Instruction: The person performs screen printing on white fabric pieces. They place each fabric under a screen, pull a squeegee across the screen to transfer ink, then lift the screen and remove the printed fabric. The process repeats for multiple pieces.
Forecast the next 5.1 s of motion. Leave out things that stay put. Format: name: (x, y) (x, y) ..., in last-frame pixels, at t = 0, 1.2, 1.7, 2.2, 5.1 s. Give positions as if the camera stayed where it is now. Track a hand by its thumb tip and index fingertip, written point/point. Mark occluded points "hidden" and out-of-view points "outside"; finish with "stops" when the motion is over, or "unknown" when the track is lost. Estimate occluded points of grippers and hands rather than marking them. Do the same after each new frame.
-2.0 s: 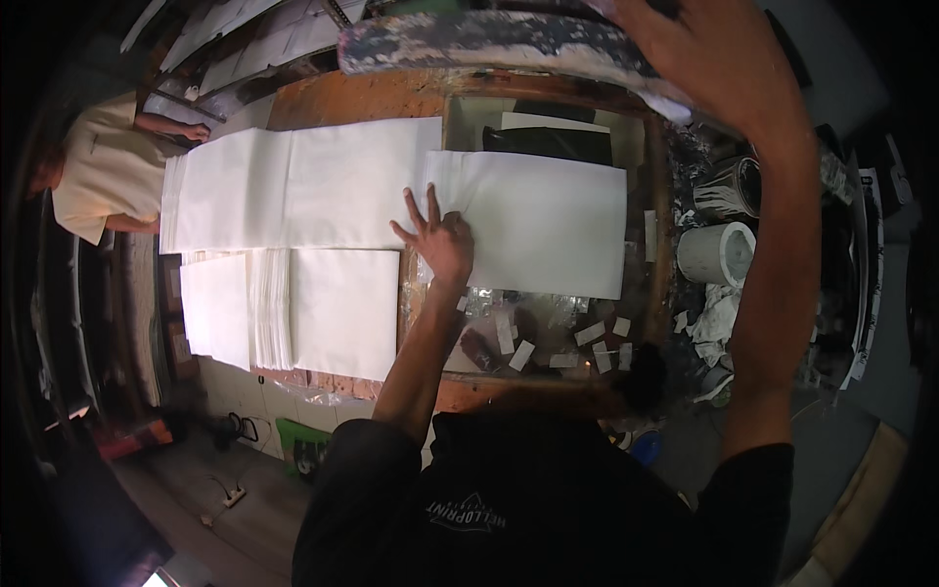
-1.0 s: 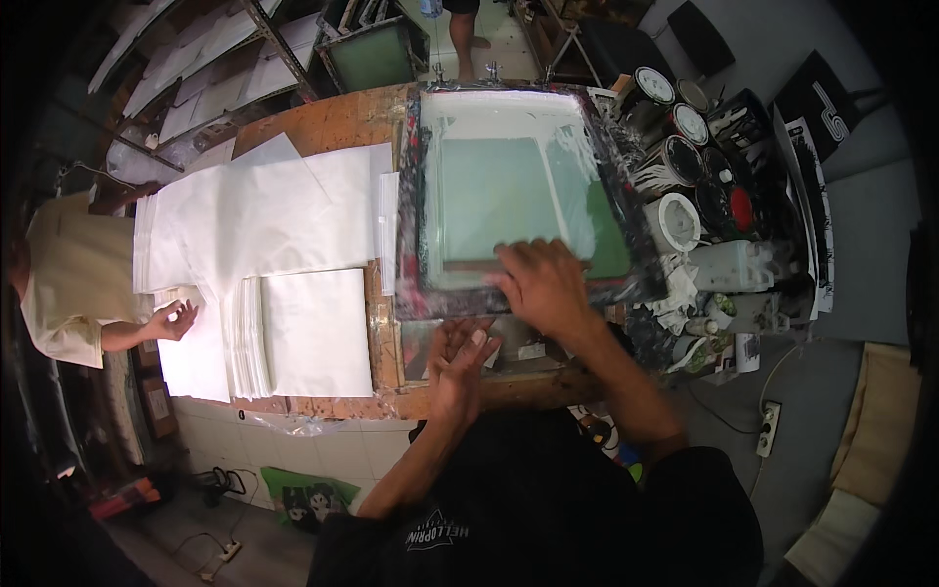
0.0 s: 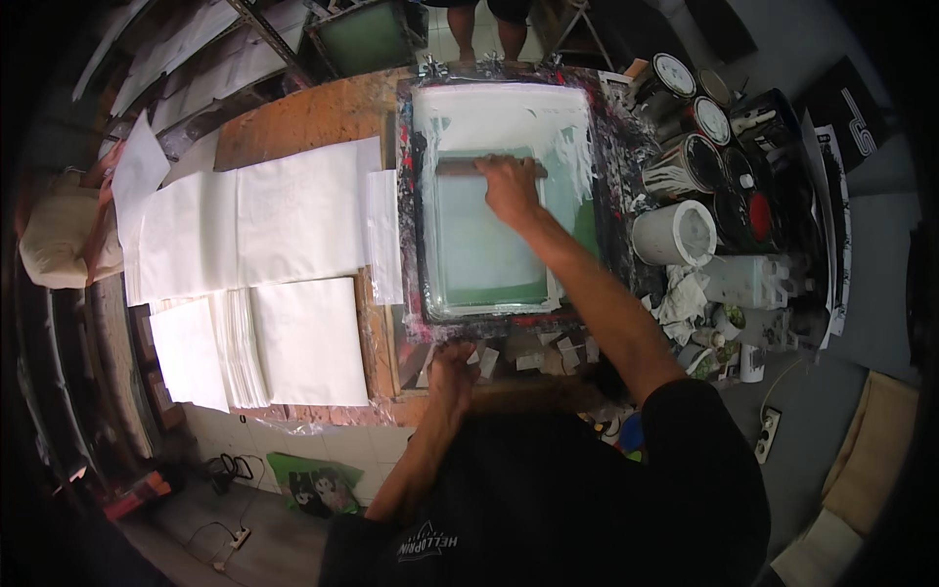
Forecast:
screen printing frame with green mesh: (506, 201) (519, 197) (432, 63) (499, 45) (471, 70)
wooden squeegee: (490, 167) (514, 288) hidden hidden hidden
white fabric piece: hidden hidden (468, 234) (286, 248) (267, 299)
left hand: (454, 345)/(457, 342) (437, 345)/(442, 319) (408, 246)/(402, 239) (206, 258)/(196, 254) (546, 282)/(516, 231)
right hand: (498, 184)/(478, 167) (506, 304)/(524, 282) outside/(530, 29) outside outside

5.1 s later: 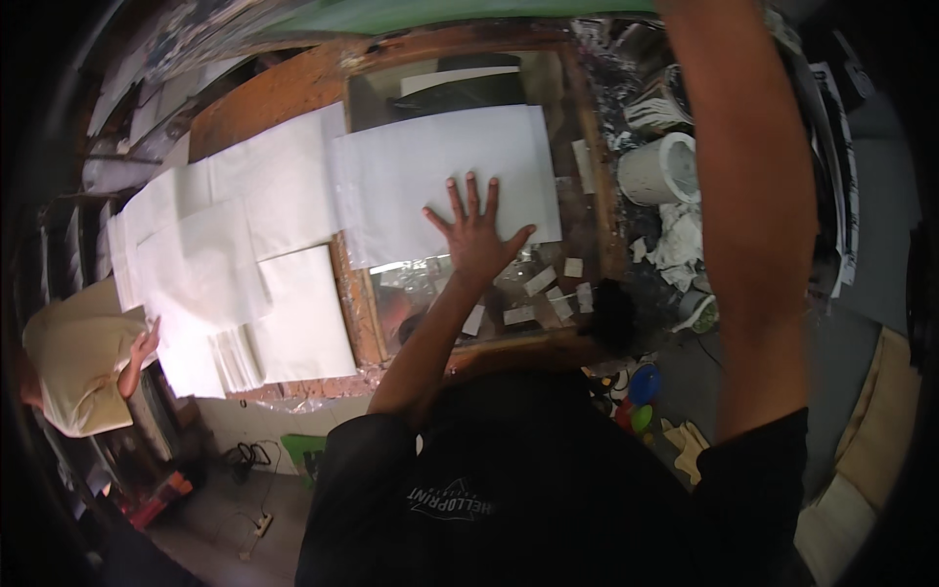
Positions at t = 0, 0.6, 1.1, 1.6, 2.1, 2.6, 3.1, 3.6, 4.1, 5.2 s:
screen printing frame with green mesh: (418, 15) (462, 7) (481, 150) (481, 150) (481, 150) (480, 151) (493, 126) outside outside outside
wooden squeegee: hidden outside (480, 242) (481, 229) (458, 65) (467, 135) (469, 194) hidden hidden hidden
white fabric piece: (448, 185) (440, 194) hidden hidden hidden hidden hidden (442, 177) (218, 240) (204, 225)
white fabric piece: hidden hidden hidden hidden hidden hidden hidden hidden (423, 190) (474, 177)
left hand: (532, 229)/(494, 178) (523, 224)/(478, 179) (428, 288)/(436, 276) (432, 296)/(443, 285) (436, 304)/(441, 299) (446, 312)/(439, 298) (387, 281)/(393, 254) (381, 202)/(378, 197) (224, 222)/(211, 218) (518, 237)/(508, 202)
right hand: outside outside (488, 254)/(471, 237) (489, 244)/(468, 220) (467, 78)/(448, 63) (487, 145)/(475, 130) (462, 208)/(490, 179) outside unknown

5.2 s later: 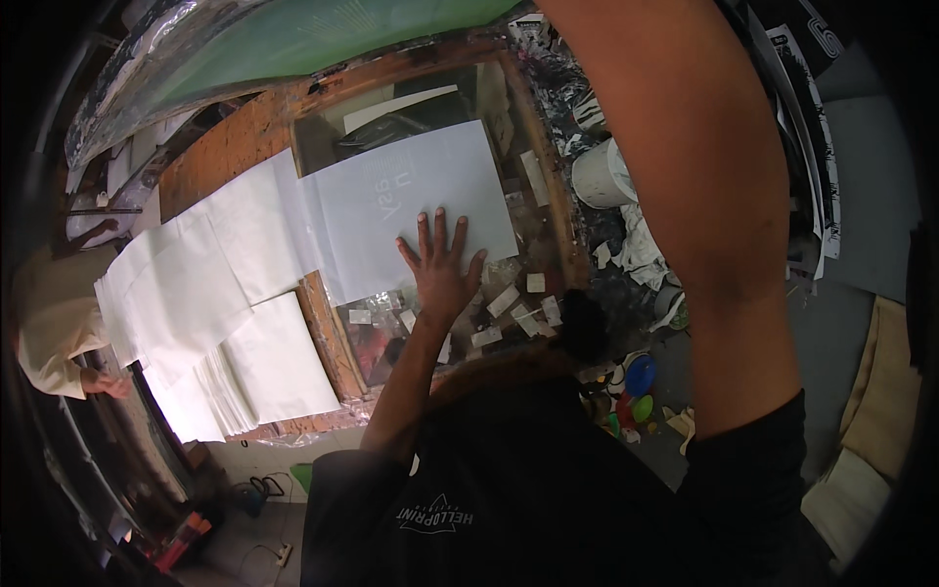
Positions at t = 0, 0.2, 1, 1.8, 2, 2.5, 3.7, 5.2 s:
screen printing frame with green mesh: (319, 34) (309, 38) (351, 46) (432, 172) (429, 175) (429, 175) (431, 170) (433, 93)
wooden squeegee: hidden hidden hidden (437, 277) (442, 264) (436, 244) (431, 263) (332, 113)
white fabric piece: (411, 210) (410, 208) (388, 233) hidden hidden hidden hidden (203, 340)
left hand: (478, 253)/(463, 220) (478, 247)/(465, 215) (477, 248)/(467, 217) (393, 328)/(404, 311) (402, 313)/(411, 303) (402, 323)/(413, 313) (407, 337)/(403, 325) (188, 345)/(185, 342)

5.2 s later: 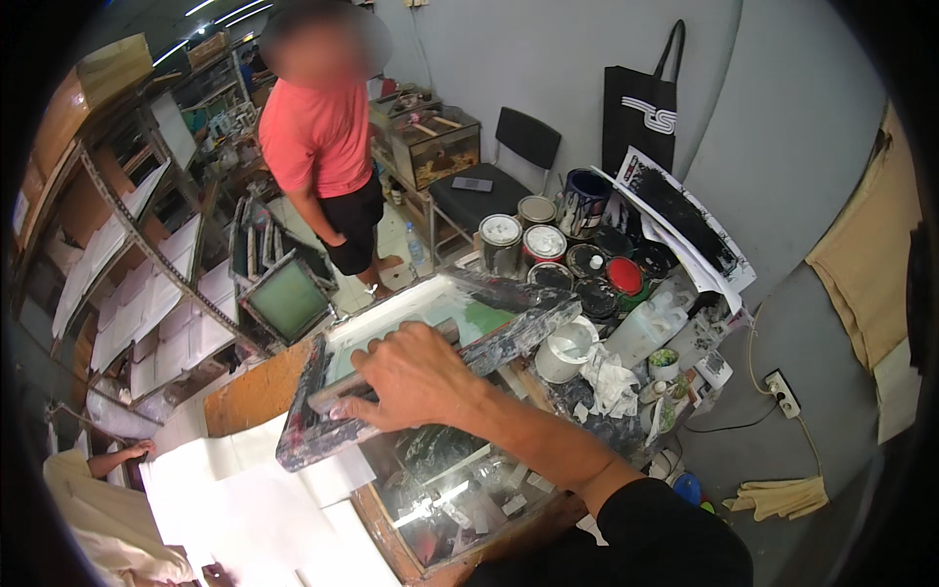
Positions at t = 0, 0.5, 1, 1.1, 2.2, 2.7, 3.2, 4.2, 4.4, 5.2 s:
screen printing frame with green mesh: (425, 345) (430, 339) (411, 322) (414, 323) (422, 333) (401, 342) (429, 287) (458, 256) (428, 248) (411, 254)
wooden squeegee: (381, 367) (373, 360) (357, 328) (360, 331) (363, 342) (376, 341) (483, 288) hidden hidden hidden
white fabric piece: (264, 536) (309, 558) (309, 558) (309, 558) (309, 558) hidden hidden hidden hidden hidden
bunch of white fabric pieces: hidden hidden hidden hidden hidden hidden (249, 571) (266, 561) (261, 551) (257, 525)
left hand: (234, 548)/(230, 546) (410, 512)/(411, 512) (609, 528)/(606, 529) (615, 574)/(614, 570) (539, 561)/(543, 565) outside outside outside/(208, 586) outside/(206, 584) (198, 557)/(187, 545)
right hand: (346, 409)/(379, 371) (337, 399)/(374, 371) (303, 383)/(338, 359) (308, 384)/(341, 360) (321, 384)/(364, 349) (347, 376)/(380, 336) (446, 290)/(457, 252) (493, 242)/(494, 212) (430, 267)/(433, 230) (360, 266)/(352, 234)

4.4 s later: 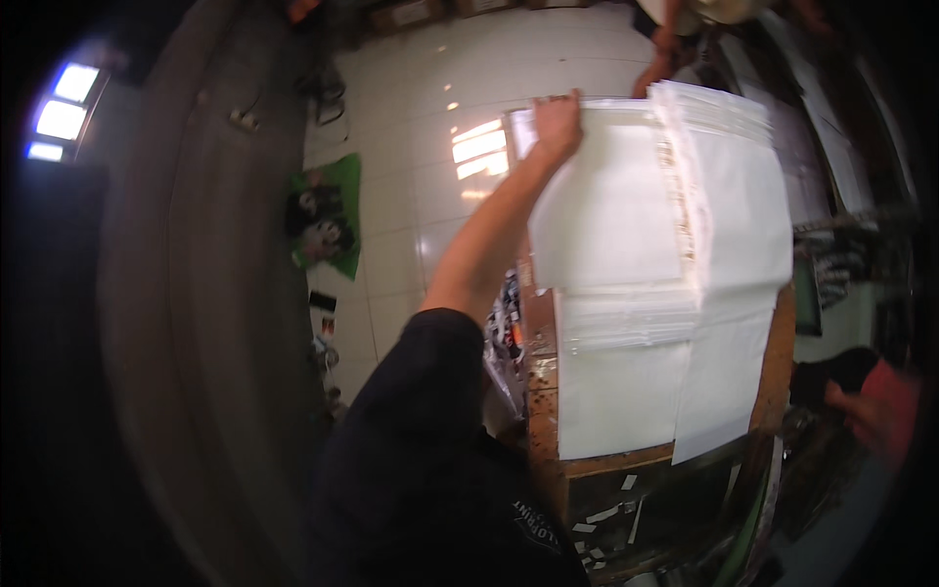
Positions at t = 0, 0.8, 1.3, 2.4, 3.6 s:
screen printing frame with green mesh: (763, 521) (751, 531) (755, 540) (738, 534) (753, 563)
bunch of white fabric pieces: (602, 198) (737, 428) (673, 446) (703, 210) (750, 266)
left hand: (563, 119)/(569, 95) (785, 554)/(802, 532) (713, 392)/(726, 376) (712, 151)/(714, 128) (809, 230)/(833, 243)
right hand: (752, 586)/(764, 581) (786, 561)/(802, 547) outside outside outside

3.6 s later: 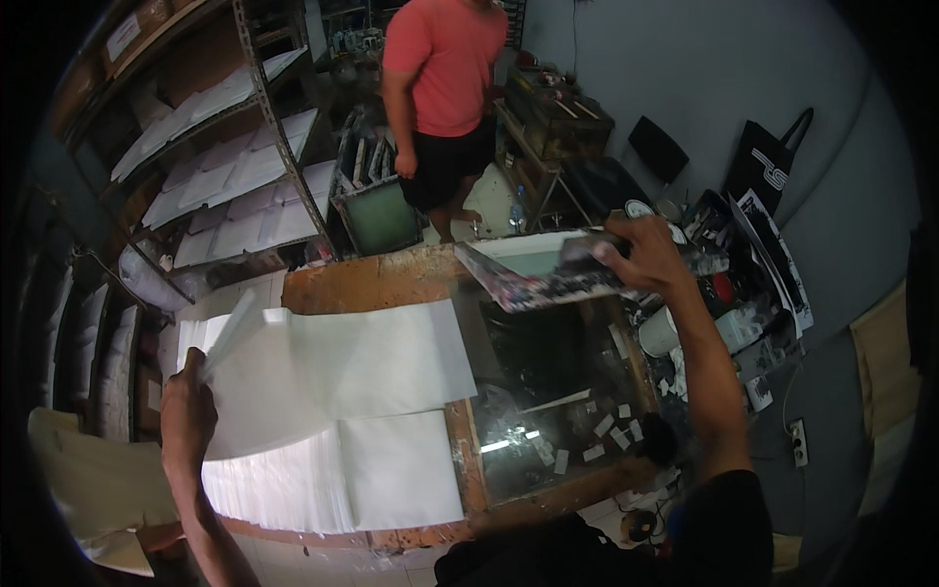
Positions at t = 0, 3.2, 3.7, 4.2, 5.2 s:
screen printing frame with green mesh: (558, 267) hidden hidden (502, 233) (538, 344)
wooden squeegee: (609, 244) hidden hidden hidden (560, 417)
bunch of white fabric pieces: (264, 384) (521, 370) (538, 365) (532, 367) hidden
left hand: (193, 389)/(196, 358) (454, 392)/(440, 375) (566, 391)/(554, 366) (578, 400)/(567, 376) (529, 453)/(529, 448)

